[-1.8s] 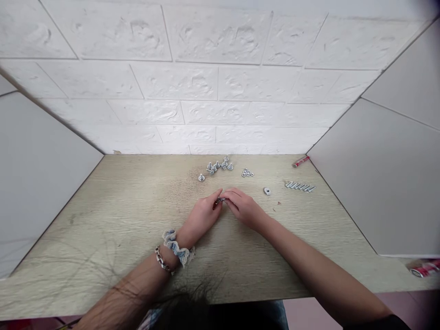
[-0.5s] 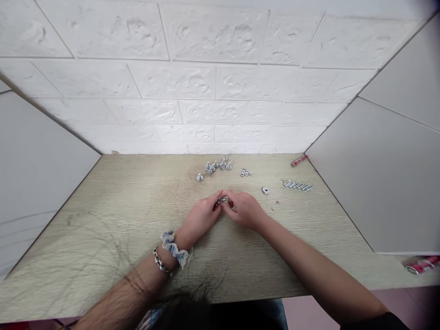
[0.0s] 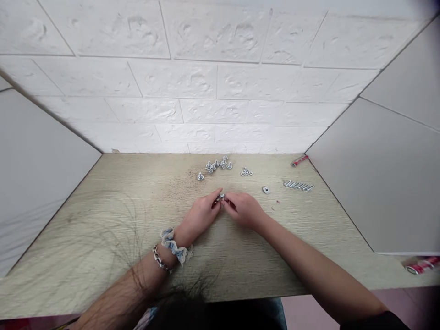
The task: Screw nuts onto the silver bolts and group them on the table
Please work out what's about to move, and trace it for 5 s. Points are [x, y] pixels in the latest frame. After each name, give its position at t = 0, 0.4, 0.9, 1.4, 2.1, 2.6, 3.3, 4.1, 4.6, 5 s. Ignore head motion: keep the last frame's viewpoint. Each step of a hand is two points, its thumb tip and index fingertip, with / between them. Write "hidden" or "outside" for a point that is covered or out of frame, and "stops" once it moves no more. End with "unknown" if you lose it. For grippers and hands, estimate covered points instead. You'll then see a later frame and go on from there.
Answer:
right hand: [224, 202]/[228, 206] [225, 202]/[221, 197] [224, 199]/[228, 204] [224, 200]/[230, 207] [225, 200]/[227, 199] [225, 199]/[228, 201] [223, 202]/[224, 202] [223, 202]/[225, 205] stops

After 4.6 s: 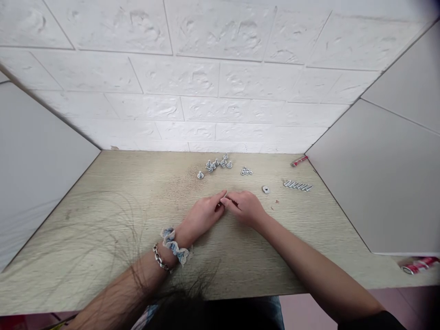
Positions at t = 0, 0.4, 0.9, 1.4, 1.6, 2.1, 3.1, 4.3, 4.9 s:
right hand: [222, 200]/[226, 206] [223, 201]/[226, 205] [224, 203]/[222, 200] [225, 202]/[224, 198] [224, 204]/[221, 198] [224, 203]/[222, 197] [223, 203]/[222, 198] [223, 204]/[223, 204] [222, 204]/[223, 205]

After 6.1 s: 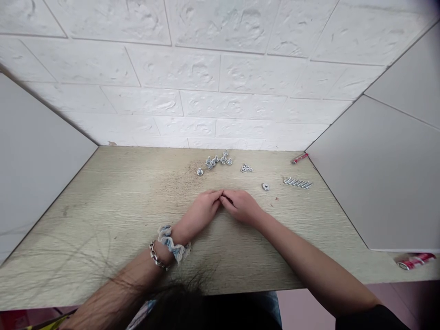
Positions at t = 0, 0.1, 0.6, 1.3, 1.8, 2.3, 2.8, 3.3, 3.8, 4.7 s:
silver bolt with washer and nut: [222, 195] [221, 194] [221, 194] [220, 193] [218, 198] [220, 197] [219, 200] [219, 206] stops
left hand: [222, 199]/[230, 195] [222, 198]/[230, 193] [221, 190]/[225, 186] [223, 197]/[225, 191] [223, 199]/[228, 198] [223, 196]/[232, 195] [224, 203]/[228, 198] [223, 207]/[226, 209] [223, 208]/[225, 209] [225, 207]/[223, 211]

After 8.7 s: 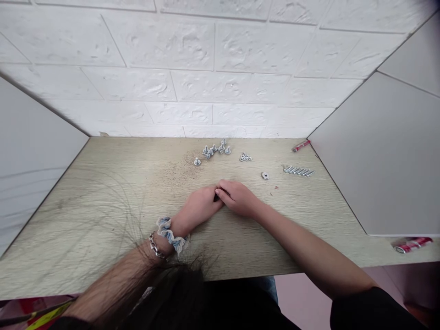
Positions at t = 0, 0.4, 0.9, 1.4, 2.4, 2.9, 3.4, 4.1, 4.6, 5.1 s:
silver bolt with washer and nut: [217, 196] [216, 196] [217, 197] [217, 198] [217, 198] [216, 198] [217, 198] [213, 191] [216, 182] [218, 181]
left hand: [222, 197]/[221, 196] [221, 197]/[221, 196] [222, 197]/[222, 196] [223, 198]/[224, 196] [222, 197]/[223, 196] [222, 198]/[225, 196] [222, 198]/[223, 196] [218, 193]/[221, 192] [220, 186]/[223, 181] [219, 185]/[222, 177]
right hand: [217, 191]/[220, 197] [217, 191]/[220, 196] [217, 191]/[220, 196] [216, 192]/[219, 197] [216, 192]/[221, 197] [216, 192]/[221, 197] [216, 192]/[221, 197] [218, 191]/[213, 192] [219, 186]/[215, 180] [220, 183]/[218, 180]

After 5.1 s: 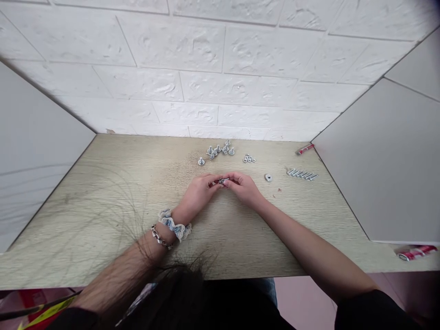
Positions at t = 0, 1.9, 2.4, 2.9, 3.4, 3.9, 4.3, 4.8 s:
silver bolt with washer and nut: [222, 182] [218, 174] [222, 179] stops
left hand: [223, 185]/[226, 178] [219, 181]/[220, 176] [220, 179]/[221, 183] [219, 176]/[219, 185] stops

